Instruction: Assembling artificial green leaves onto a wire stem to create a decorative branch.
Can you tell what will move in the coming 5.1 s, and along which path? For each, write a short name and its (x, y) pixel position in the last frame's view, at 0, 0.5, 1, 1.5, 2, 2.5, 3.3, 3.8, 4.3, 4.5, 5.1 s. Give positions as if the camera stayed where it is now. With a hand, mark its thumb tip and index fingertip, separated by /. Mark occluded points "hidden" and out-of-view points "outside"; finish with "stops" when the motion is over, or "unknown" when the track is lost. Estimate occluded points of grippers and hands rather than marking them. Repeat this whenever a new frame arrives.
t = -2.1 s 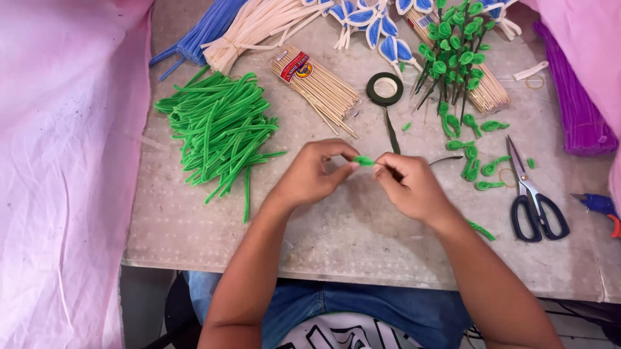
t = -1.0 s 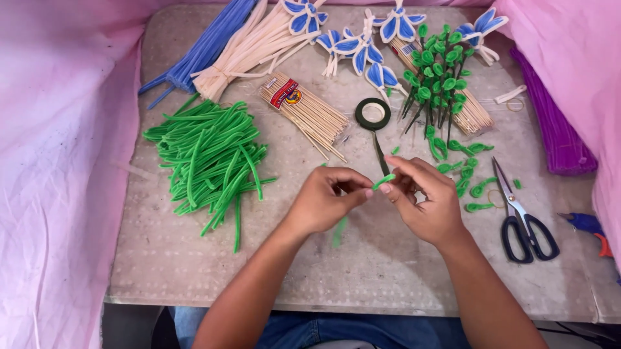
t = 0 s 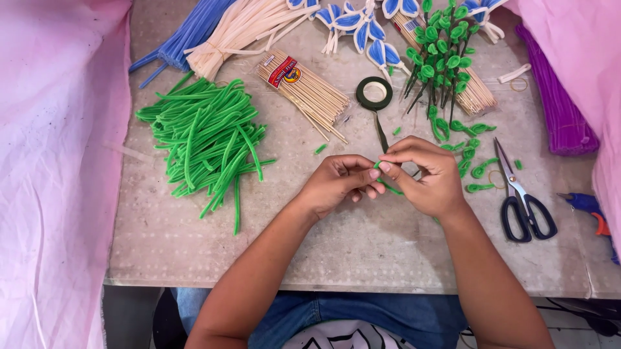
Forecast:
green pipe cleaner: (381, 176) (374, 171) (372, 175) (372, 176) (369, 174) (365, 176) (373, 173) (370, 174) (370, 168) (369, 169) (374, 164)
left hand: (379, 173)/(383, 172) (368, 176)/(358, 179) (371, 164)/(372, 183) (363, 173)/(355, 191) (366, 168)/(362, 191) (365, 158)/(370, 187) (370, 169)/(375, 190) (364, 172)/(365, 192) (363, 161)/(360, 182) (363, 164)/(353, 178) (368, 167)/(370, 163)
right hand: (378, 162)/(382, 158) (375, 171)/(371, 174) (377, 173)/(374, 173) (377, 174)/(370, 174) (376, 167)/(373, 168) (372, 167)/(370, 168) (379, 171)/(373, 170) (376, 171)/(369, 169) (379, 164)/(375, 164) (378, 167)/(375, 168) (380, 162)/(377, 160)

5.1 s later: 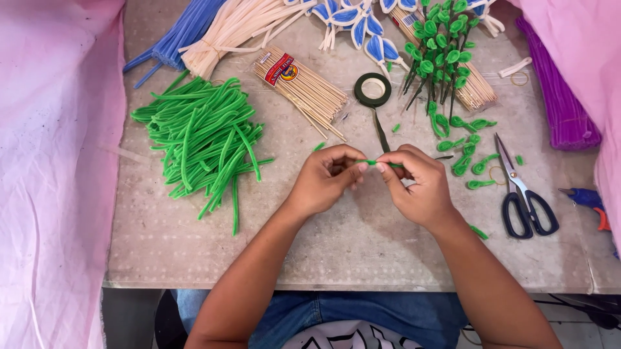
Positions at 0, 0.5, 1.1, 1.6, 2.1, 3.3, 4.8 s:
green pipe cleaner: (373, 163) (370, 162) (367, 165) (367, 168) (364, 167) (370, 151) (375, 187)
left hand: (367, 166)/(369, 162) (359, 163)/(361, 159) (360, 162)/(365, 160) (361, 166)/(365, 166) (353, 166)/(360, 167) (357, 172)/(361, 172) (359, 167)/(363, 166)
right hand: (379, 161)/(376, 160) (374, 164)/(371, 157) (371, 165)/(369, 165) (371, 167)/(366, 170) (373, 163)/(370, 166) (367, 172)/(363, 170) (367, 166)/(366, 172)

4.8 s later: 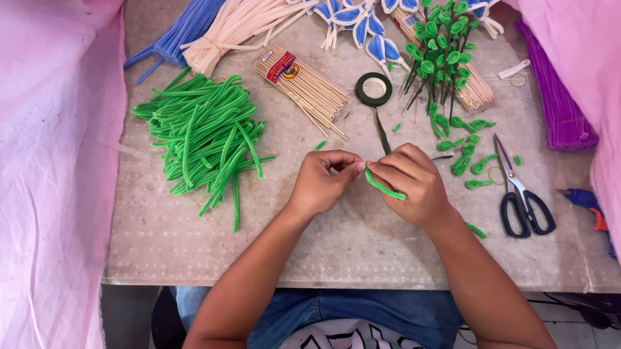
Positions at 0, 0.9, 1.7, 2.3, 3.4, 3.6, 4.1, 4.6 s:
green pipe cleaner: (376, 184) (382, 157) (379, 155) (380, 157) (382, 158) (376, 170) (376, 159) (365, 157)
left hand: (361, 165)/(365, 164) (376, 164)/(375, 158) (378, 170)/(376, 162) (378, 170)/(375, 169) (370, 171)/(373, 170) (357, 175)/(359, 175) (379, 166)/(379, 152) (367, 151)/(363, 164)
right hand: (370, 164)/(368, 170) (380, 164)/(385, 159) (382, 158)/(384, 158) (380, 163)/(380, 163) (375, 165)/(376, 160) (367, 176)/(368, 171) (373, 164)/(372, 162) (384, 157)/(382, 154)

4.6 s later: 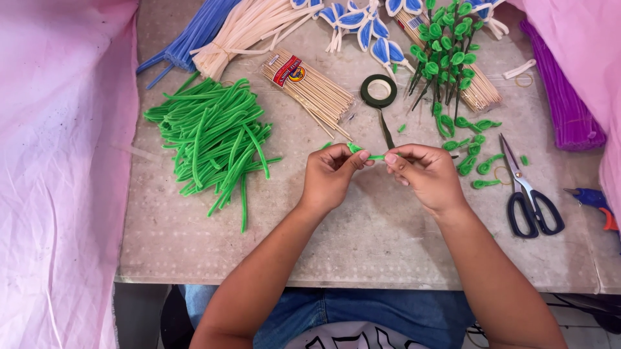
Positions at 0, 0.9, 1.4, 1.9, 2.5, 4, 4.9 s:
green pipe cleaner: (369, 156) (371, 173) (373, 164) (374, 170) (369, 183) (362, 177) (363, 160)
left hand: (371, 151)/(367, 163) (358, 177)/(360, 181) (373, 172)/(378, 169) (371, 180)/(374, 180) (371, 195)/(371, 192) (356, 176)/(360, 176) (350, 146)/(362, 153)
right hand: (388, 156)/(386, 154) (371, 174)/(370, 178) (380, 160)/(376, 157) (384, 167)/(385, 163) (377, 176)/(373, 177) (366, 176)/(375, 196) (374, 163)/(369, 167)

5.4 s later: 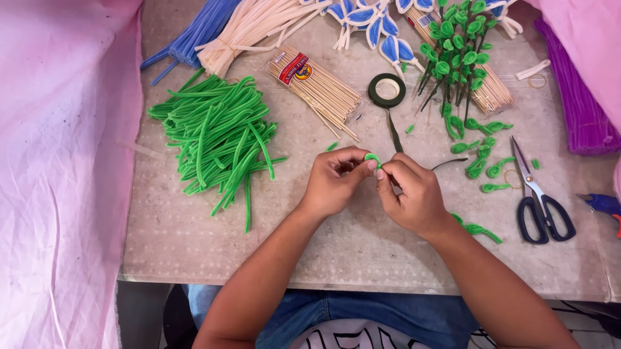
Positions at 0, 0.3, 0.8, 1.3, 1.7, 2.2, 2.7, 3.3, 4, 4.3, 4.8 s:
green pipe cleaner: (373, 160) (382, 159) (374, 152) (377, 149) (463, 128) (453, 133) (443, 138) stops
green pipe cleaner: hidden hidden hidden hidden hidden hidden hidden hidden (212, 105) (307, 110) (381, 163)
left hand: (376, 164)/(376, 163) (381, 163)/(382, 161) (370, 154)/(372, 155) (369, 146)/(373, 148) (339, 137)/(345, 132) (302, 132)/(303, 127) (334, 156)/(331, 147) (239, 134)/(228, 117) (211, 113)/(209, 97) (293, 130)/(302, 115) (366, 162)/(374, 157)
right hand: (381, 168)/(379, 182) (382, 170)/(385, 184) (376, 163)/(377, 165) (380, 157)/(375, 165) (467, 124)/(469, 108) (431, 148)/(435, 135) (402, 158)/(401, 148) (399, 158)/(399, 151) (398, 159)/(398, 153) (384, 165)/(379, 154) (387, 162)/(385, 164)

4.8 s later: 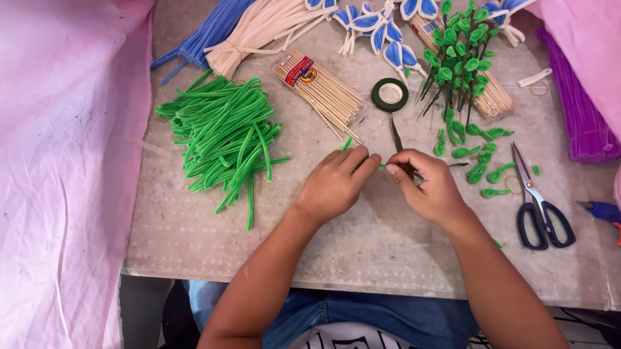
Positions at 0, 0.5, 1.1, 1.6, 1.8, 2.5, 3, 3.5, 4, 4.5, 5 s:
green pipe cleaner: (382, 166) (377, 157) (369, 145) (364, 169) (378, 189) (388, 192) (381, 181) (381, 180) (377, 178) (378, 184) (380, 183)
green pipe cleaner: (345, 146) (324, 142) (306, 134) stops
left hand: (368, 164)/(376, 159) (344, 158)/(352, 151) (359, 160)/(357, 146) (362, 155)/(367, 170) (383, 183)/(382, 192) (381, 176)/(385, 179) (379, 176)/(378, 179) (377, 181)/(376, 165) (370, 179)/(370, 179) (363, 167)/(370, 192) (381, 170)/(372, 189)
right hand: (389, 165)/(386, 167) (418, 148)/(411, 147) (409, 152)/(409, 149) (376, 201)/(380, 202) (388, 175)/(390, 160) (392, 174)/(397, 174) (384, 176)/(384, 179) (385, 179)/(385, 180) stops

